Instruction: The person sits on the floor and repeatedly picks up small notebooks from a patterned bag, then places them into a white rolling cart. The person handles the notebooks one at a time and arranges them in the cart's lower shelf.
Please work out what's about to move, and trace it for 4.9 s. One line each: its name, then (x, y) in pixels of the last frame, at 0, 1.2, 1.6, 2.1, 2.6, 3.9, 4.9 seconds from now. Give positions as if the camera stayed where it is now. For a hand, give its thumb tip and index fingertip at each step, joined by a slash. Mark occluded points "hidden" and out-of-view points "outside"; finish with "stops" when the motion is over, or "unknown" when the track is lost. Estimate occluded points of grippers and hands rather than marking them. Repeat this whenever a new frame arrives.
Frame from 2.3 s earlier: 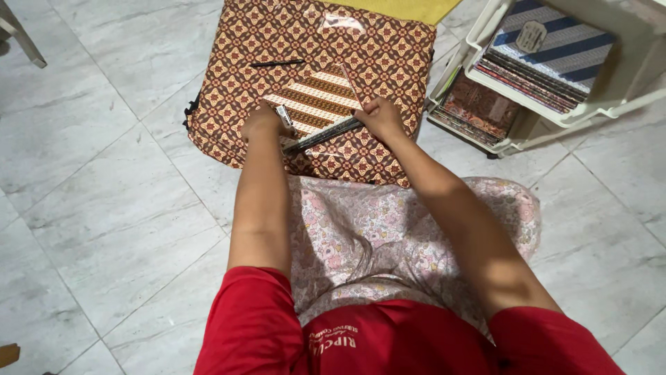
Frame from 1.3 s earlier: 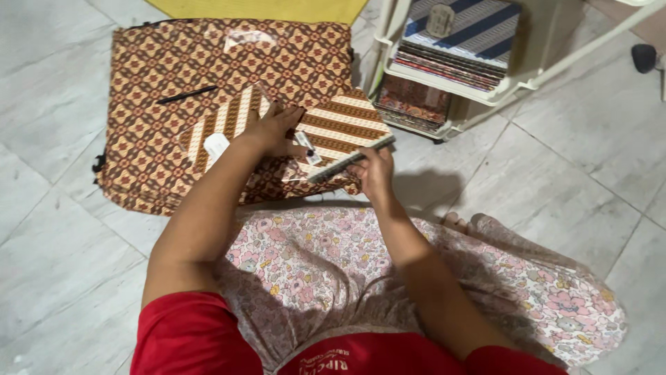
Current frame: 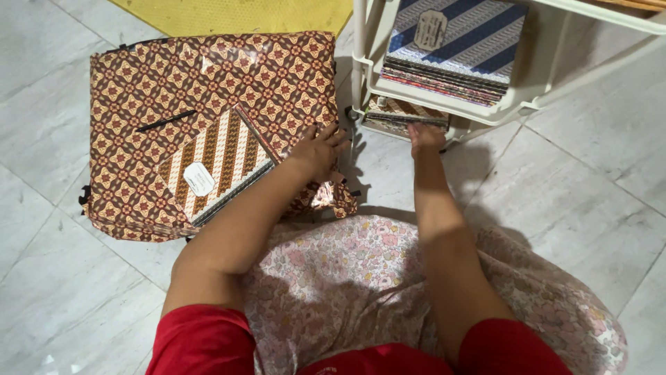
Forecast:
brown and cream striped notebook: (215, 165) (215, 165) (215, 165) (215, 165) (196, 161) (287, 151) (409, 112)
left hand: (343, 183)/(348, 140) (342, 184)/(347, 142) (342, 184)/(347, 143) (344, 179)/(350, 138) (260, 176)/(254, 127) (285, 193)/(281, 142) (331, 187)/(344, 141)
right hand: (417, 121)/(427, 118) (422, 121)/(422, 118) (419, 119)/(422, 119) (423, 130)/(421, 115) (340, 132)/(336, 125) (324, 159)/(328, 132) (443, 113)/(451, 104)

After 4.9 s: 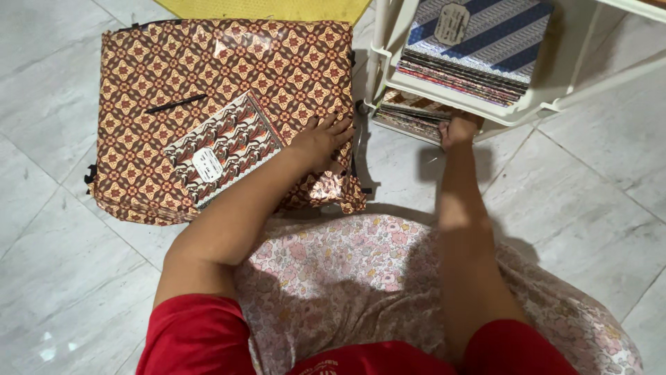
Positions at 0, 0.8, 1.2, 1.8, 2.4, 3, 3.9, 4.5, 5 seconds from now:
red-brown batik notebook: (225, 149) (225, 149) (225, 149) (225, 149) (214, 136) (235, 141) (349, 140) (423, 116) (421, 106)
left hand: (338, 173)/(354, 129) (339, 173)/(355, 128) (341, 174)/(356, 129) (340, 173)/(355, 130) (283, 156)/(278, 107) (240, 183)/(225, 135) (328, 169)/(333, 128) (350, 166)/(362, 126) (349, 168)/(361, 127)
right hand: (455, 109)/(464, 100) (450, 111)/(459, 97) (429, 113)/(433, 106) (431, 114)/(435, 112) (378, 112)/(382, 106) (286, 144)/(291, 140) (397, 136)/(392, 114) (463, 123)/(469, 113) (457, 109)/(481, 99)

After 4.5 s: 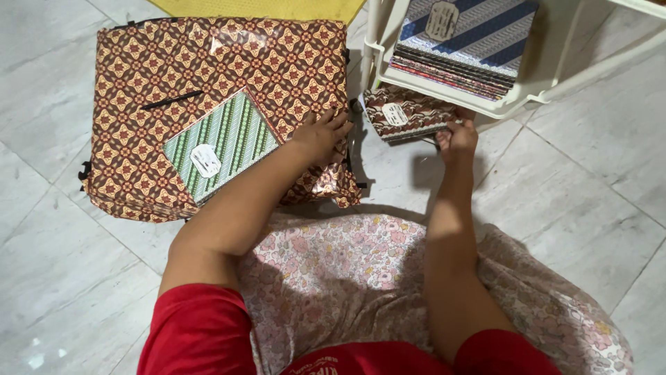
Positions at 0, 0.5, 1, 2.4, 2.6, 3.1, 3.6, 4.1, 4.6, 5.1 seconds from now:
red-brown batik notebook: (412, 115) (410, 104) (412, 105) (412, 103) stops
green striped notebook: (222, 144) (222, 144) (222, 144) (222, 144) (222, 144) (222, 144) (222, 144) (222, 140) (249, 139) (325, 134)
left hand: (340, 162)/(351, 123) (339, 165)/(350, 124) (340, 166)/(351, 124) (339, 166)/(351, 125) (337, 166)/(350, 125) (337, 164)/(346, 122) (276, 159)/(275, 111) (233, 172)/(221, 127) (261, 167)/(253, 122) (316, 164)/(319, 122)
right hand: (450, 121)/(456, 111) (445, 107)/(467, 97) (437, 118)/(453, 104) (416, 122)/(412, 110) (415, 126)/(411, 112) (417, 128)/(410, 111) (371, 110)/(365, 103) (285, 134)/(288, 134) (295, 140)/(298, 123) (370, 136)/(369, 114)

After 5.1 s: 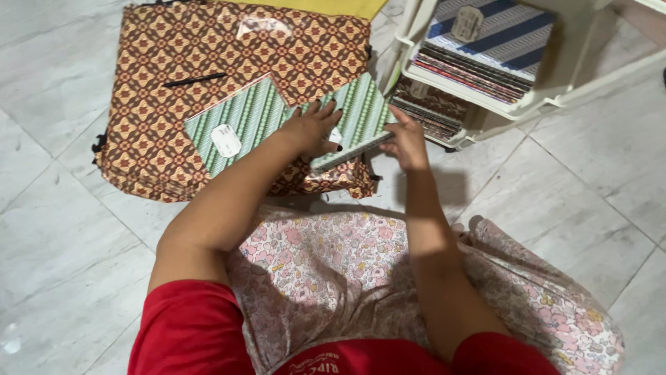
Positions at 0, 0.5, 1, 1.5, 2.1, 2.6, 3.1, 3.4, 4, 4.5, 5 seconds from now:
green striped notebook: (348, 121) (423, 121) (434, 111) (429, 105) (428, 107) (427, 104) (428, 105) (428, 105) (429, 97) stops
green striped notebook: (239, 124) (239, 124) (239, 124) (239, 124) (239, 124) (239, 124) (239, 124) (239, 124) (239, 124) (248, 124) (254, 126)
left hand: (335, 150)/(340, 110) (357, 155)/(368, 119) (357, 157)/(368, 120) (359, 158)/(369, 120) (359, 158)/(369, 120) (359, 158)/(370, 121) (358, 158)/(370, 121) (359, 158)/(370, 121) (312, 144)/(316, 101) (254, 151)/(246, 114) (271, 151)/(265, 114)
right hand: (388, 128)/(388, 107) (461, 138)/(460, 124) (470, 126)/(485, 115) (461, 119)/(483, 103) (461, 122)/(484, 115) (445, 118)/(442, 111) (443, 117)/(439, 112) (446, 119)/(439, 112) (410, 104)/(414, 100) (315, 122)/(315, 117) (305, 135)/(307, 130)

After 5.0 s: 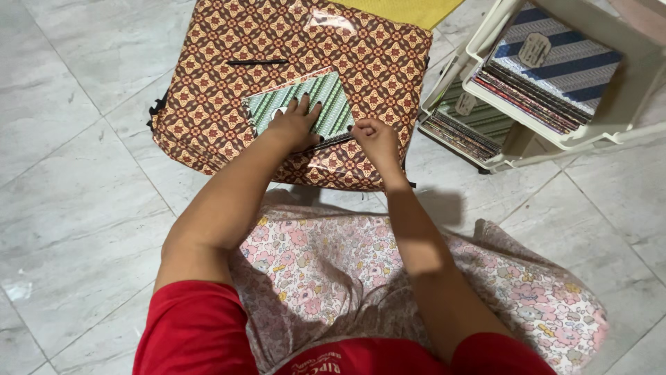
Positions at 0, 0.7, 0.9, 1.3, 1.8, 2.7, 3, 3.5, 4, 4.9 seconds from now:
green striped notebook: (306, 114) (354, 116) (370, 119) (407, 127) (464, 141) (476, 126) (475, 125) (478, 124) stops
left hand: (319, 140)/(319, 104) (348, 154)/(357, 109) (356, 155)/(368, 114) (386, 162)/(403, 127) (400, 159)/(421, 128) (405, 162)/(423, 127) (405, 161)/(422, 126) (402, 161)/(421, 126) stops
right hand: (354, 131)/(356, 127) (403, 130)/(402, 120) (417, 129)/(418, 123) (439, 150)/(443, 133) (494, 171)/(493, 157) (518, 137)/(536, 131) (507, 145)/(528, 134) (508, 151)/(539, 132) (500, 147)/(510, 136) (476, 138)/(475, 136)

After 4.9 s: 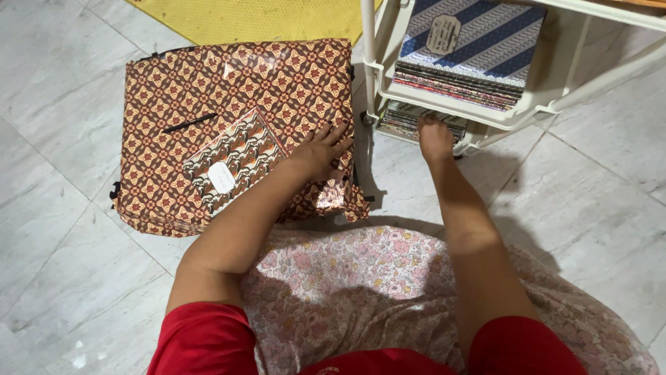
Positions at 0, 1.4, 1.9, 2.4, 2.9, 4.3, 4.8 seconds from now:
green striped notebook: (421, 115) (424, 101) (424, 101) (424, 101) (424, 101) (424, 101) hidden
orange-brown batik notebook: (235, 162) (241, 153) (238, 154) (236, 154) (241, 155) (386, 149) (431, 126)
left hand: (340, 179)/(352, 138) (246, 193)/(236, 146) (249, 193)/(242, 146) (251, 193)/(244, 145) (248, 202)/(245, 146) (331, 183)/(343, 136) (361, 172)/(377, 132)
right hand: (423, 126)/(422, 125) (292, 141)/(294, 140) (285, 156)/(288, 150) (280, 164)/(290, 151) (288, 157)/(294, 145) (436, 155)/(432, 141) (476, 149)/(474, 137)

